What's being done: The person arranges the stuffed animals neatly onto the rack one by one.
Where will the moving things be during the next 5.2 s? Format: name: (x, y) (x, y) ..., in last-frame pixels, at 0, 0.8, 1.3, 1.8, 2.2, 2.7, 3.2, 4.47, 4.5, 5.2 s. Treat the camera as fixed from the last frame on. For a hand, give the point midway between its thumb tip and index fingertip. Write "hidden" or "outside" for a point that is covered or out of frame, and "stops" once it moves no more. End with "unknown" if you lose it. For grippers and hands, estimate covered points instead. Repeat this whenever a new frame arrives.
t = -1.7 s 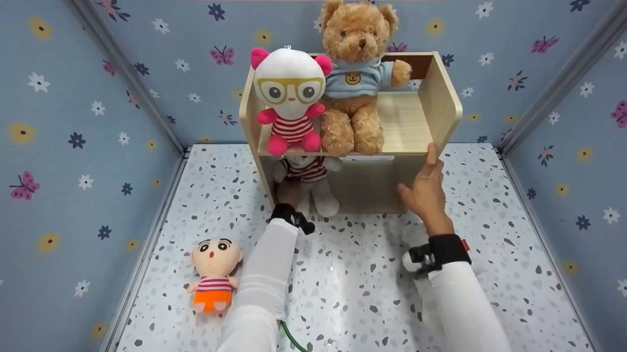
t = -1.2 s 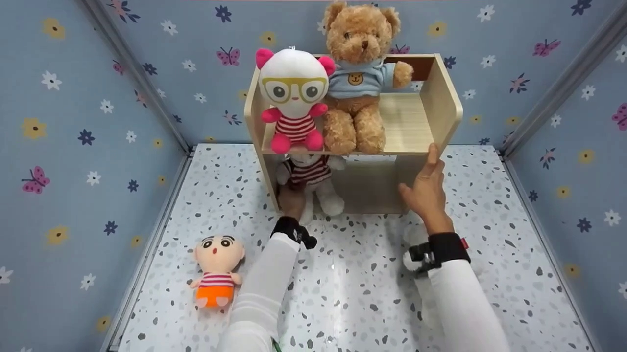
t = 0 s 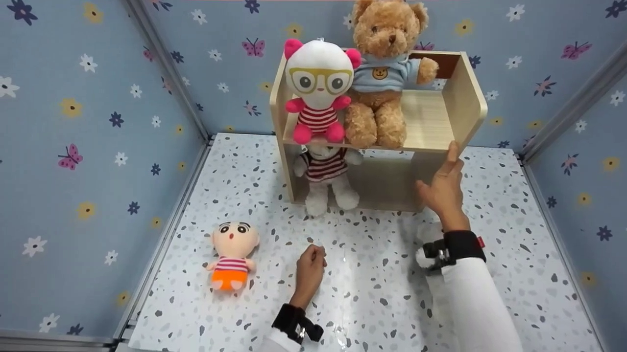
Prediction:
left hand: (317, 246) (322, 260) (322, 261) (322, 261) (323, 261) (325, 263) (328, 264) (231, 234) (228, 234) (227, 245)
right hand: (430, 158) (430, 159) (430, 163) (371, 226) (351, 270) (350, 272) stops

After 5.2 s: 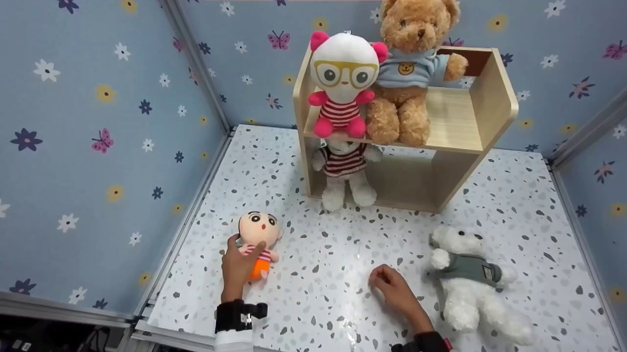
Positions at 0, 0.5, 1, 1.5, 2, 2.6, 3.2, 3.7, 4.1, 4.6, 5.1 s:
cartoon boy plush doll with orange shorts: (259, 242) (276, 241) (303, 245) (329, 256) (339, 261) (352, 265) (363, 272) stops
left hand: (244, 234) (261, 232) (286, 235) (311, 246) (324, 255) (337, 266) (346, 272) (348, 275) stops
right hand: (364, 272) (362, 271) (339, 261) (326, 261) (334, 262) (347, 265) (357, 272) (357, 274) stops

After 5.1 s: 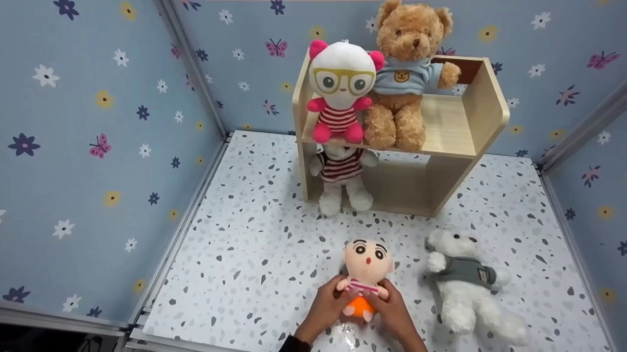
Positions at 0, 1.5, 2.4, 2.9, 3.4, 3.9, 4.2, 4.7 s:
cartoon boy plush doll with orange shorts: (365, 275) (383, 238) (402, 212) (408, 206) (415, 200) (429, 196) (438, 197) (440, 199)
left hand: (349, 279) (366, 246) (382, 219) (388, 213) (391, 209) (381, 188) (350, 159) (338, 153)
right hand: (359, 278) (375, 247) (393, 220) (399, 216) (403, 210) (417, 206) (425, 206) (428, 208)

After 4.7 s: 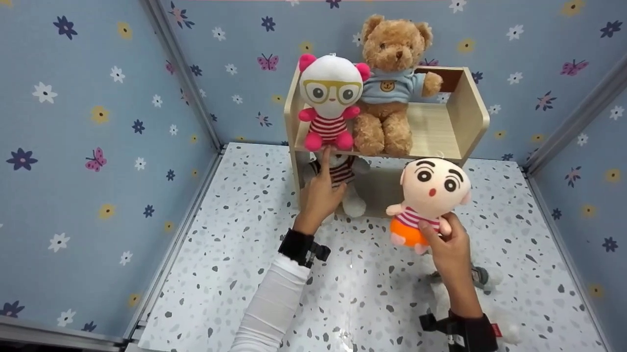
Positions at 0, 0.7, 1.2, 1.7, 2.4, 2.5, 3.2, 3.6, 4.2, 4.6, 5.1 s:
cartoon boy plush doll with orange shorts: (429, 201) (440, 187) (459, 162) (464, 145) (464, 130) (462, 128) (447, 118) (444, 112) stops
left hand: (329, 161) (327, 162) (326, 162) (326, 156) (324, 144) stops
right hand: (418, 210) (427, 195) (444, 172) (449, 155) (448, 138) (446, 135) (437, 126) (436, 124) (435, 128) (439, 138) (439, 180)

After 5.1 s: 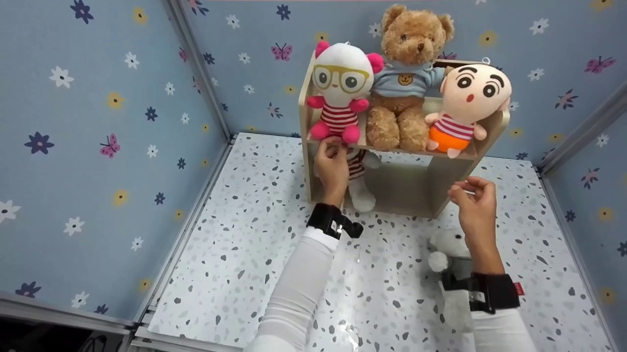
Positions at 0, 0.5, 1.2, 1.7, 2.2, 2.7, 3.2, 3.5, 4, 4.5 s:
left hand: (338, 138) (337, 138) (335, 161) (348, 225) (374, 258) (389, 286) stops
right hand: (454, 177) (449, 218) (405, 257) (392, 275) (389, 288) (393, 287) (392, 288) (391, 288) (389, 293) (401, 283)

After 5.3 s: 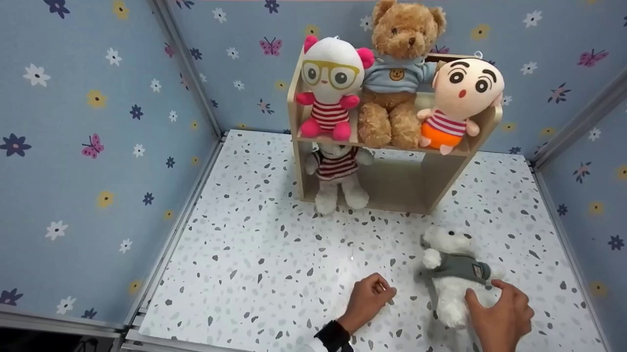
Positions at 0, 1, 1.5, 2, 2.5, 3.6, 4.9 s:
white teddy bear in green shirt: (460, 270) (447, 278) (440, 276) (427, 277) (408, 275) (396, 273) (401, 275)
left hand: (386, 285) (393, 283) (398, 279) (395, 281) (382, 278) (368, 271) (371, 273)
right hand: (475, 282) (442, 289) (447, 292) (435, 291) (417, 288) (407, 280) (409, 281)

